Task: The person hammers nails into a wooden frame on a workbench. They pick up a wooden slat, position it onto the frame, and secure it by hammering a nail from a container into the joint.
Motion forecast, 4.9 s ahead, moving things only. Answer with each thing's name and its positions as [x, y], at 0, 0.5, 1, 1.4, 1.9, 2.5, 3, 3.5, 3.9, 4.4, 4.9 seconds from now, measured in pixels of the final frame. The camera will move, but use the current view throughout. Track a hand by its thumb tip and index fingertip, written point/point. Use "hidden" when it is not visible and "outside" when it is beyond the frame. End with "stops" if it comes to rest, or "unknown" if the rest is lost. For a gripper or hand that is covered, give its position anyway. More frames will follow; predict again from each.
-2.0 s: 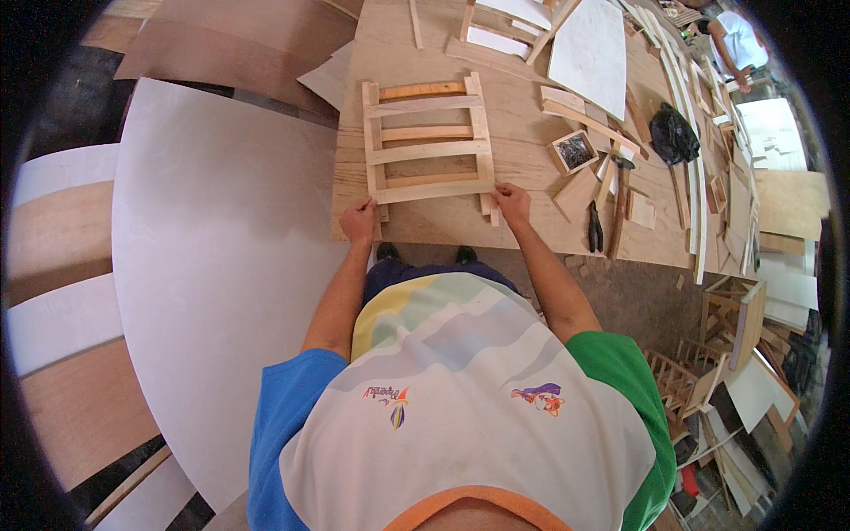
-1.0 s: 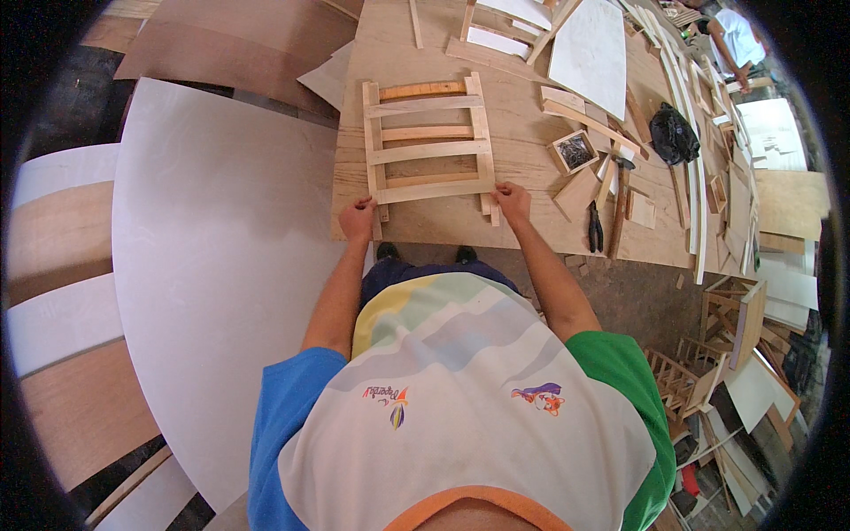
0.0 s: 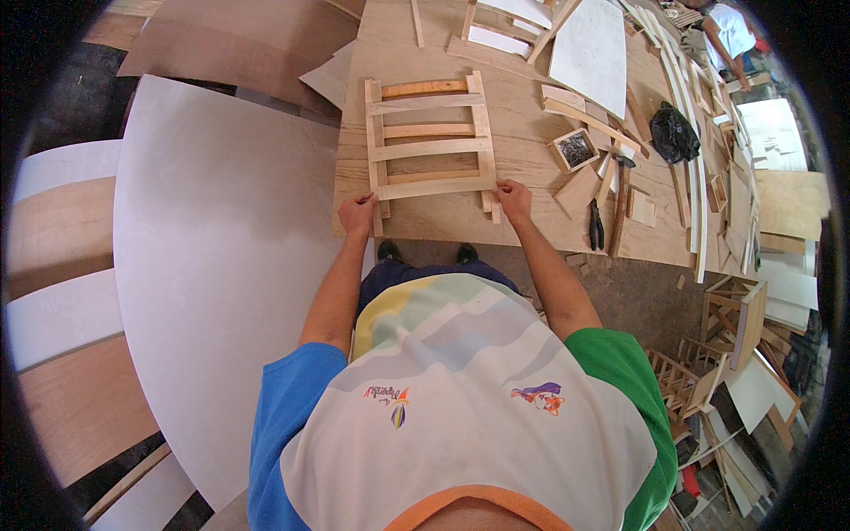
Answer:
left hand: [375, 198]/[369, 195] [375, 196]/[373, 186] [378, 196]/[377, 185] [363, 196]/[360, 186] [422, 205]/[425, 194] [530, 217]/[532, 206] [549, 185]/[552, 176] [550, 158]/[551, 152] stops
right hand: [495, 190]/[500, 183] [495, 190]/[499, 183] [495, 193]/[502, 184] [501, 206]/[510, 193] [484, 224]/[497, 208] [548, 239]/[556, 229] [568, 190]/[575, 177] [563, 164]/[565, 155] [571, 159]/[568, 154] [568, 161]/[567, 152] [565, 164]/[564, 161]

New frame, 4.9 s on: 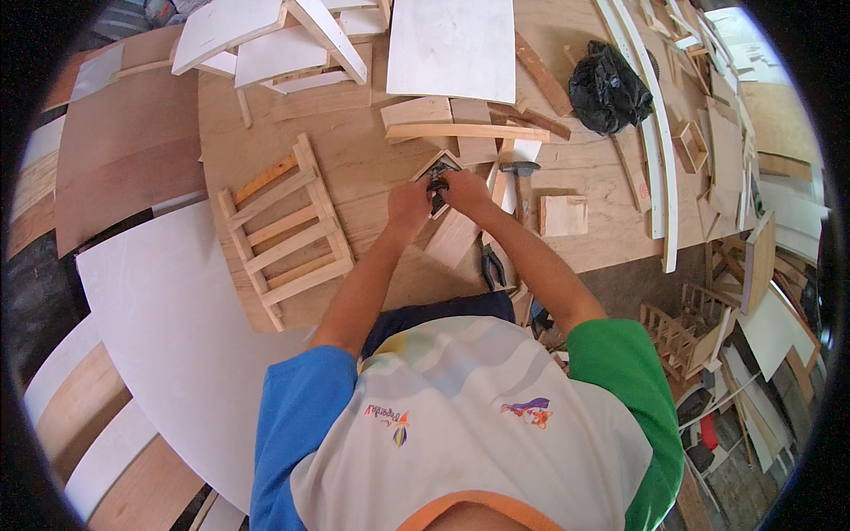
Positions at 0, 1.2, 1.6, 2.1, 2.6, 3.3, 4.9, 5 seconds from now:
small metal nail: hidden [420, 186] [401, 238] [384, 275] [384, 284] [361, 259] hidden hidden
left hand: [429, 193]/[426, 188] [417, 185]/[421, 193] [398, 236]/[399, 239] [353, 301]/[354, 296] [344, 290]/[344, 281] [348, 261]/[348, 252] stops
right hand: [444, 191]/[446, 184] [427, 189]/[424, 184] [406, 240]/[404, 239] [386, 281]/[388, 273] [384, 288]/[388, 283] [362, 262]/[364, 255] [366, 276]/[369, 268] [366, 276]/[369, 268]

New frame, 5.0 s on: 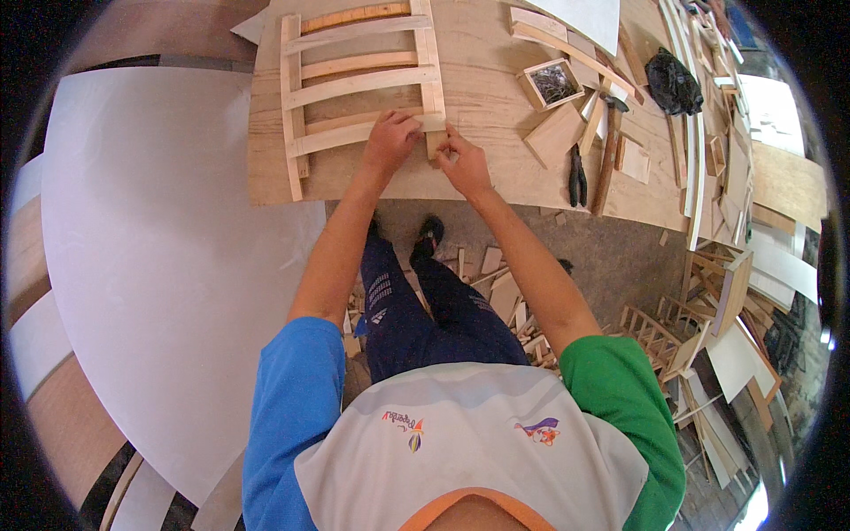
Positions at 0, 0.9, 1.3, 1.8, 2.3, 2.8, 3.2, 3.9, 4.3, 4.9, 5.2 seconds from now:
wooden-handled hammer: [610, 150] [610, 150] [610, 150] [610, 150] [610, 150] [610, 150] [610, 150] [621, 147] [500, 155] [476, 157] [473, 159]
right hand: [438, 156]/[443, 150] [434, 124]/[438, 117] [432, 124]/[436, 117] [434, 125]/[435, 119] [451, 131]/[456, 118] [570, 190]/[577, 181] [571, 174]/[585, 167] [590, 185]/[598, 184] [505, 221]/[523, 190] [484, 227]/[500, 194] [482, 228]/[498, 194]

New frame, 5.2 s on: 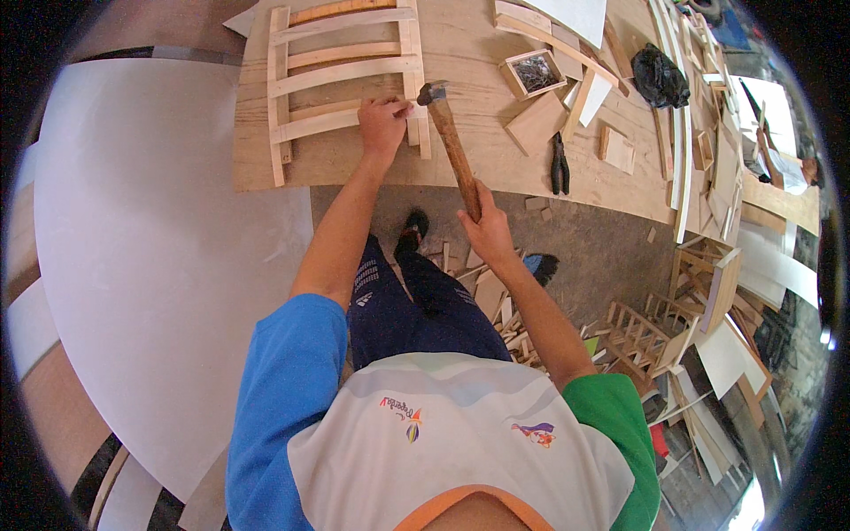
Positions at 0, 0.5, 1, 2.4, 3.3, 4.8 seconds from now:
wooden-handled hammer: [453, 145] [449, 146] [443, 150] [463, 126] [443, 150] [444, 149]
right hand: [462, 213]/[478, 180] [459, 215]/[474, 183] [459, 216]/[472, 183] [458, 194]/[479, 169] [456, 212]/[469, 188] [458, 213]/[470, 185]

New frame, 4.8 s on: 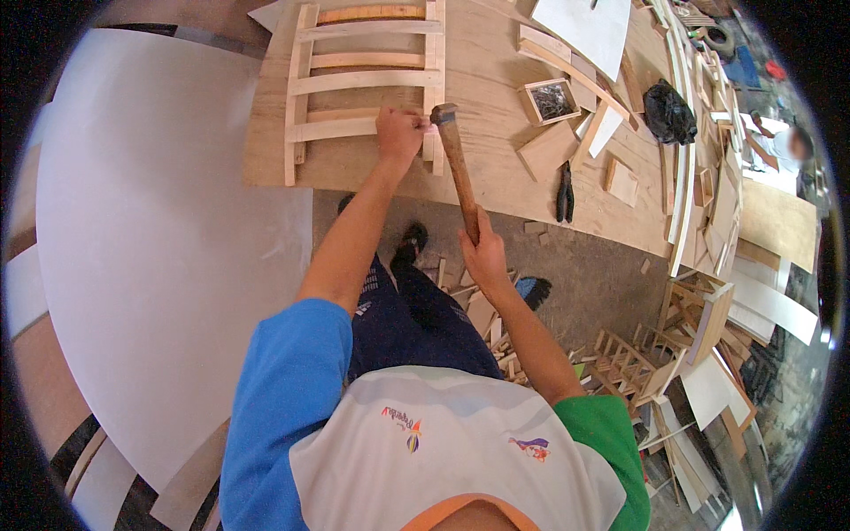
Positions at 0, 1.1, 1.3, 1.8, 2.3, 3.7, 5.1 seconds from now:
left hand: [429, 126]/[424, 121] [427, 124]/[425, 120] [427, 126]/[426, 120] [422, 126]/[422, 117] [424, 128]/[425, 121] [404, 121]/[409, 111] [410, 121]/[402, 102]
right hand: [464, 232]/[478, 206] [462, 233]/[477, 207] [464, 230]/[480, 206] [466, 233]/[480, 207] [465, 232]/[480, 205] [447, 239]/[469, 216] [447, 237]/[470, 212]

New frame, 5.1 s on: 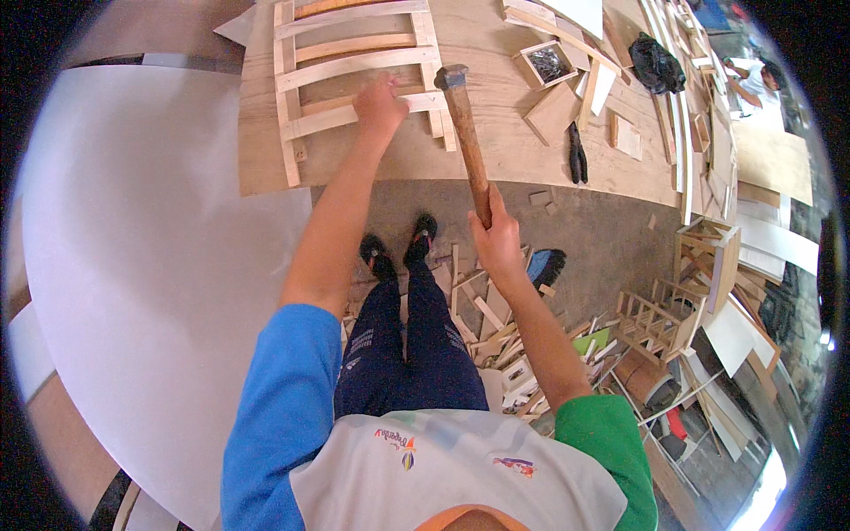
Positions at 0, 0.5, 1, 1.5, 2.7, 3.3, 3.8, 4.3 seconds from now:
wooden-handled hammer: [467, 139] [469, 145] [466, 138] [486, 133] [474, 140] [480, 137] [487, 151] [530, 214]
left hand: [408, 103]/[397, 85] [407, 105]/[397, 87] [405, 104]/[397, 88] [406, 104]/[398, 89] [407, 102]/[397, 90] [404, 99]/[394, 89] [408, 102]/[397, 90] [397, 120]/[398, 96]
right hand: [472, 213]/[491, 184] [474, 212]/[491, 182] [472, 210]/[490, 179] [475, 209]/[496, 178] [470, 212]/[487, 181] [473, 213]/[491, 184] [483, 223]/[502, 194] [514, 271]/[523, 258]

